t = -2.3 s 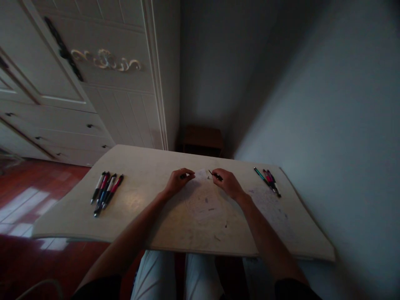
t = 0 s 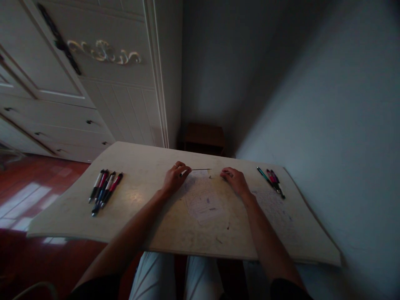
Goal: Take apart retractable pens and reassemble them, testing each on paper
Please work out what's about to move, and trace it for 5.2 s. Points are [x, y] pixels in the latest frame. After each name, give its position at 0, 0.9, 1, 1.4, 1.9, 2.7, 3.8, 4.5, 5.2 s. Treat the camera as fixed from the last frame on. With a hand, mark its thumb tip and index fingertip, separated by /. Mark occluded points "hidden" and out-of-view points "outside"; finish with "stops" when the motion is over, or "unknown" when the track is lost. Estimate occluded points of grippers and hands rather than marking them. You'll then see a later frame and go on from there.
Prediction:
green pen barrel: [184, 172] [182, 172] [182, 172] [183, 172] [184, 173] [186, 174] hidden [188, 174] [192, 178]
thin ink refill: [199, 169] [198, 168] [198, 167] [199, 168] [200, 169] [203, 173] [209, 171] [203, 174] [200, 177]
small pen spring: [212, 209] [212, 209] [212, 209] [211, 194] [217, 171] [213, 174] hidden hidden hidden
left hand: [189, 170]/[190, 170] [189, 169]/[190, 169] [189, 169]/[190, 170] [190, 170]/[190, 170] [191, 171]/[191, 171] [193, 173]/[194, 173] [182, 173]/[191, 161] [191, 174]/[188, 155] [196, 177]/[199, 162]
right hand: [221, 173]/[221, 172] [213, 210]/[211, 207] [212, 211]/[211, 210] [210, 196]/[211, 196] [218, 173]/[217, 173] [214, 175]/[211, 174] [215, 173]/[214, 174] [211, 176]/[209, 176] [204, 179]/[202, 178]

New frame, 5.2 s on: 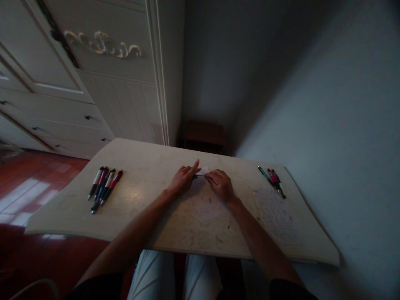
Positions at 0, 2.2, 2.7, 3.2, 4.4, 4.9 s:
green pen barrel: [193, 176] [163, 277] [164, 281] [165, 247] hidden hidden
black pen grip section: [225, 177] [225, 177] [225, 177] [225, 177] [213, 218] [211, 220]
thin ink refill: [201, 175] [155, 234] [163, 235] [176, 218] [197, 212] [197, 213]
left hand: [197, 176]/[200, 160] [164, 259]/[180, 235] [166, 257]/[181, 242] [176, 234]/[178, 231] [189, 215]/[189, 213] [188, 217]/[190, 215]

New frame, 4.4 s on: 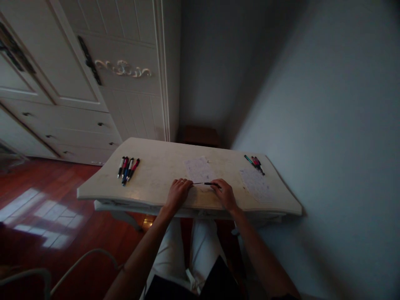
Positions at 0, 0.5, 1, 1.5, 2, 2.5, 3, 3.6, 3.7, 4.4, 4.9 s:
green pen barrel: hidden hidden hidden [192, 186] [191, 187] [192, 187] [192, 187] [191, 181] [189, 178] [190, 180] [190, 185]
black pen grip section: [210, 184] [209, 185] [206, 185] [199, 187] [198, 187] [198, 188] [200, 189] [202, 187] [202, 184] [201, 190] [200, 195]
left hand: [192, 186]/[192, 185] [192, 187]/[193, 186] [192, 188]/[194, 187] [193, 189]/[194, 181] [193, 189]/[194, 181] [194, 189]/[195, 182] [193, 189]/[195, 181] [193, 187]/[187, 172] [189, 183]/[179, 170] [192, 183]/[193, 173] [192, 186]/[191, 189]
right hand: [211, 185]/[210, 184] [211, 186]/[209, 185] [209, 186]/[207, 186] [200, 188]/[197, 186] [197, 188]/[195, 187] [196, 185]/[196, 192] [195, 189]/[194, 186] [200, 186]/[199, 188] [202, 186]/[201, 186] [205, 189]/[200, 199] [204, 199]/[201, 205]

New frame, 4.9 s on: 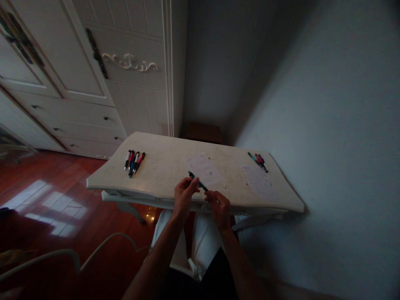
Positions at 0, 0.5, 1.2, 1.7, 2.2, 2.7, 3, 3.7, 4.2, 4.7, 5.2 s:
green pen barrel: [194, 178] [195, 177] [196, 176] [195, 180] [189, 179] [179, 174] [175, 169] [186, 156] [194, 148] stops
black pen grip section: [204, 188] [204, 189] [205, 187] [201, 195] [196, 190] [189, 185] [189, 172] [198, 157] [203, 150] stops
left hand: [197, 179]/[196, 182] [200, 179]/[197, 179] [197, 175]/[198, 176] [196, 179]/[198, 182] [190, 178]/[192, 181] [178, 172]/[181, 174] [176, 169]/[177, 168] [187, 155]/[186, 155] [194, 147]/[193, 147] stops
right hand: [208, 192]/[204, 198] [208, 193]/[203, 201] [209, 188]/[203, 195] [203, 192]/[200, 205] [197, 195]/[195, 194] [195, 179]/[188, 184] [207, 160]/[205, 154] [207, 159]/[205, 158] [211, 153]/[210, 151] stops

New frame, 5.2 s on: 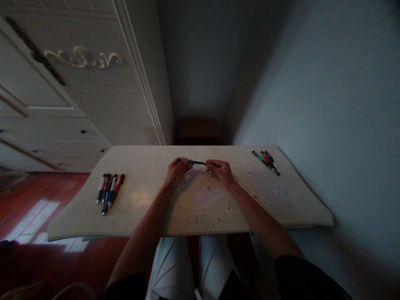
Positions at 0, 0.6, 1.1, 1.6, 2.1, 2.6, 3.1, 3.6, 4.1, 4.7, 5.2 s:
right hand: [207, 165]/[206, 162] [206, 164]/[205, 161] [205, 165]/[204, 162] [207, 163]/[205, 166] [208, 164]/[206, 166] [207, 165]/[207, 164] [209, 162]/[208, 167] [210, 161]/[209, 166] [211, 160]/[210, 164] [208, 163]/[208, 167] [204, 169]/[204, 175]

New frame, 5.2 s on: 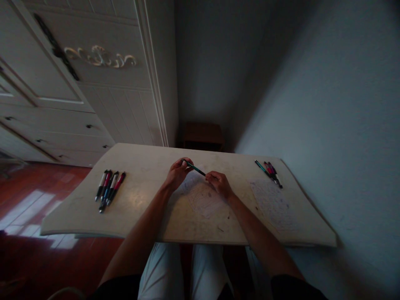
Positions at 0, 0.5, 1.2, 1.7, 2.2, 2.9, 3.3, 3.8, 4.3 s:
green pen barrel: [191, 166] [177, 167] [177, 168] [180, 169] [181, 169] [181, 167] [179, 167] [181, 168] [192, 183]
black pen grip section: [201, 172] [186, 178] [187, 180] [189, 183] [191, 183] [191, 179] [190, 178] [191, 178] [199, 195]
small metal pen tip cone: [206, 176] [190, 182] [190, 185] [192, 189] [194, 187] [195, 184] [193, 182] [195, 183] hidden
left hand: [187, 162]/[188, 161] [169, 157]/[175, 157] [172, 159]/[180, 156] [178, 160]/[187, 156] [180, 162]/[188, 157] [177, 160]/[185, 156] [176, 160]/[182, 156] [177, 160]/[184, 156] [189, 174]/[192, 172]
right hand: [206, 175]/[205, 180] [215, 166]/[208, 173] [205, 173]/[202, 178] [203, 175]/[200, 178] unknown

